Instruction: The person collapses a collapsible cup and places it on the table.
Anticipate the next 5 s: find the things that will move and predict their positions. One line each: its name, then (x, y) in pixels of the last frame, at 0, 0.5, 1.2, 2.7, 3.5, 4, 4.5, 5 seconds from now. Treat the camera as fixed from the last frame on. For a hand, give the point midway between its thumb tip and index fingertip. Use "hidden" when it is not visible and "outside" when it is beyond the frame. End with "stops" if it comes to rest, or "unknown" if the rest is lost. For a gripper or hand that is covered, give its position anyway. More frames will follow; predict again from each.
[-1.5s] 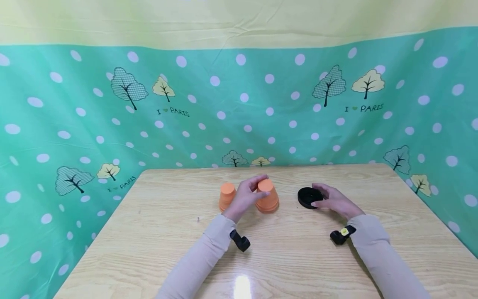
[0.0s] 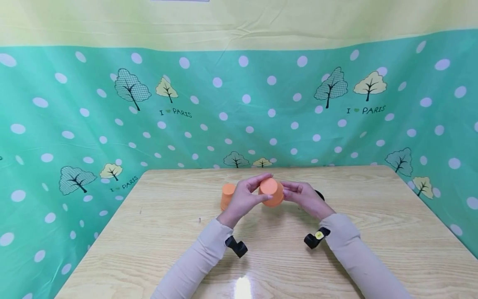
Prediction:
orange collapsible cup: (271, 192) (273, 193) (270, 204) (271, 199) (275, 191) (271, 190) (269, 196) (269, 196)
left hand: (270, 186) (268, 183) (264, 188) (265, 189) (264, 182) stops

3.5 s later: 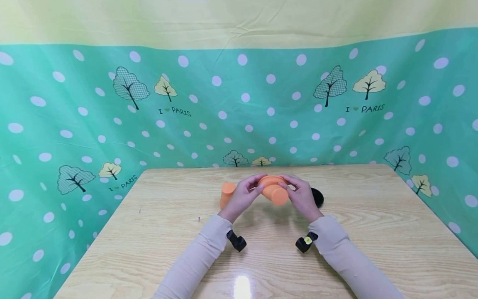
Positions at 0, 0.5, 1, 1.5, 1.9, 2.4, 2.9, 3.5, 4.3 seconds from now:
right hand: (276, 180) (276, 181) (271, 185) (269, 184) (273, 180) (273, 182) (268, 185) (271, 182) (275, 179)

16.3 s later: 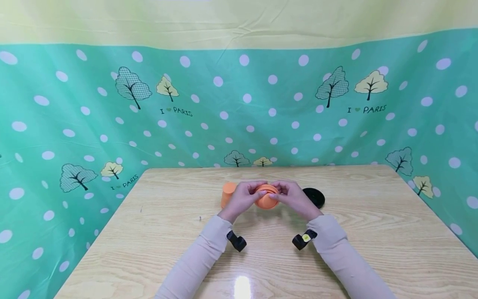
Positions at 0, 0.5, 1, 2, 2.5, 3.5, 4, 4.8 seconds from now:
orange collapsible cup: (267, 196) (269, 188) (268, 187) (268, 195) (270, 186) stops
left hand: (265, 188) (260, 179) (262, 182) (266, 188) (263, 181) (262, 181) (263, 183) (263, 186)
right hand: (266, 192) (270, 185) (270, 184) (265, 191) (271, 182) (271, 182) (270, 184) (271, 179)

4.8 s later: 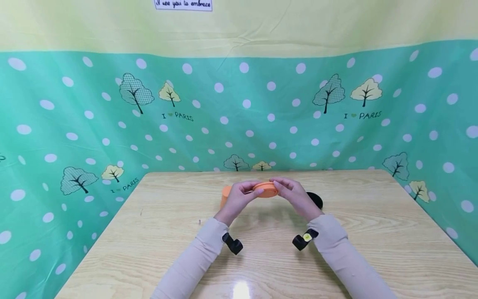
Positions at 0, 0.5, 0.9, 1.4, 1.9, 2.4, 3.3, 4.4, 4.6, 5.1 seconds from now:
orange collapsible cup: (265, 189) (264, 188) (265, 188) (267, 187) (265, 186) (264, 186) (264, 192) (267, 203) stops
left hand: (262, 188) (264, 189) (264, 184) (264, 184) (261, 183) (261, 184) (234, 176) (230, 187) (230, 188) (232, 191)
right hand: (270, 182) (269, 182) (270, 181) (271, 183) (270, 183) (266, 185) (264, 192) (268, 202) stops

